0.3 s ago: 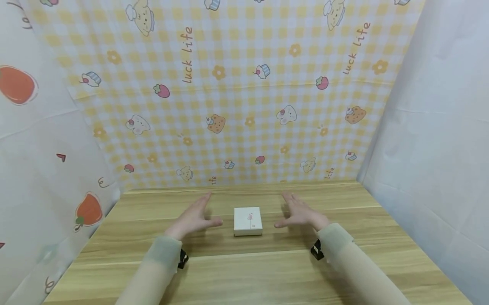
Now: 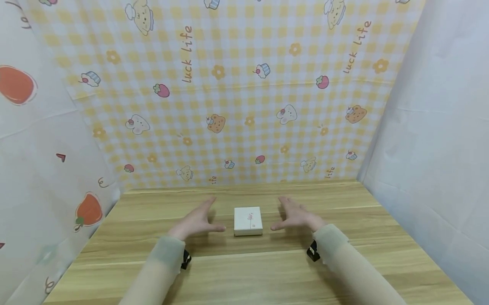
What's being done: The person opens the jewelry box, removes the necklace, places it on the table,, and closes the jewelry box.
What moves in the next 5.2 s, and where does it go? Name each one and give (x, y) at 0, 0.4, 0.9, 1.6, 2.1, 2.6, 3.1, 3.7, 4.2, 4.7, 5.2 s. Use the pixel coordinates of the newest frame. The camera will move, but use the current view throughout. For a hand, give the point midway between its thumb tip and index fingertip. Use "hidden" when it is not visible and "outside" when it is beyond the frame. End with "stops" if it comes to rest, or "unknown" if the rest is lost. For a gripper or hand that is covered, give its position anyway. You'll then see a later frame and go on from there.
white jewelry box lid with pink flower: (248, 219) (248, 219) (248, 219) (248, 219) (248, 219) (248, 219) (248, 219) (248, 218) (249, 212) (249, 203) (248, 197)
white jewelry box base: (248, 233) (248, 233) (248, 233) (248, 233) (248, 233) (248, 233) (248, 233) (248, 231) (249, 227) (250, 218) (248, 213)
left hand: (216, 213) (220, 218) (225, 221) (232, 224) (233, 225) (233, 225) (233, 225) (233, 224) (235, 218) (236, 209) (235, 204)

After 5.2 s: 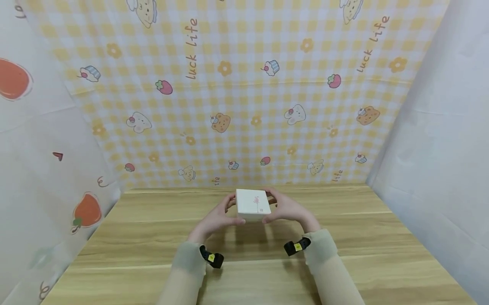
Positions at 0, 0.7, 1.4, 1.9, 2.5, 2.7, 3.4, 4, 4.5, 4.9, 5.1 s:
right hand: (258, 205) (255, 197) stops

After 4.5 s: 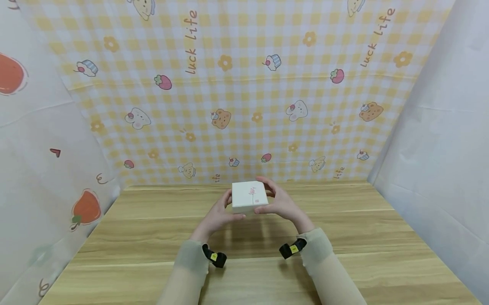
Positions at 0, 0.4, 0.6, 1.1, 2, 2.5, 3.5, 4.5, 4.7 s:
white jewelry box lid with pink flower: (250, 194) (250, 193) (250, 193) (252, 191) (259, 187) (264, 184) (269, 181) (281, 184) (281, 187)
white jewelry box base: (249, 211) (250, 211) (250, 211) (250, 211) (248, 203) (243, 199) (234, 195) stops
left hand: (240, 202) (240, 202) (240, 202) (239, 203) (238, 203) (233, 201) (224, 199) stops
right hand: (253, 194) (254, 193) (253, 193) (254, 192) (261, 187) (267, 185) (273, 183) (283, 185) (284, 189)

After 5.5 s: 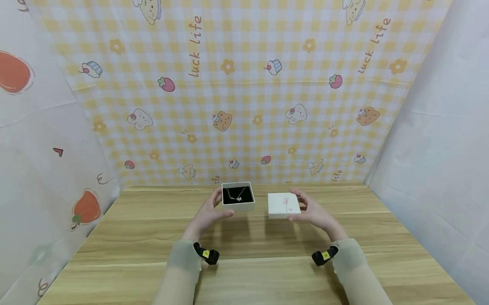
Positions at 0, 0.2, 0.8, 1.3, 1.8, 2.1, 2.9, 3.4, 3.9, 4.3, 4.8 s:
white jewelry box lid with pink flower: (283, 204) (284, 208) (282, 218) (285, 220) (286, 223) stops
right hand: (287, 204) (287, 208) (285, 217) (288, 220) (289, 224) (289, 226) (292, 221) (268, 198) (251, 198) stops

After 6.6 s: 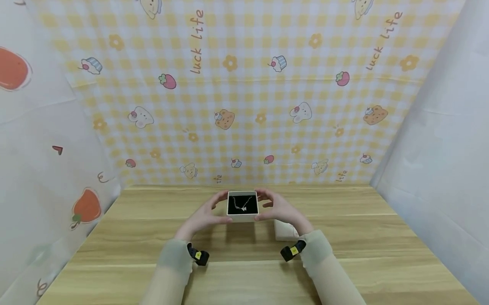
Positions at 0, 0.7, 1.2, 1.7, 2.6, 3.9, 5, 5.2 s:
white jewelry box base: (243, 206) (243, 207) (242, 208) (242, 211) (241, 216) (240, 222) stops
silver necklace on black pad: (243, 205) (243, 207) (242, 208) (242, 211) (241, 216) (240, 221) stops
right hand: (252, 204) (252, 206) (251, 206) (250, 209) (249, 215) (248, 221) stops

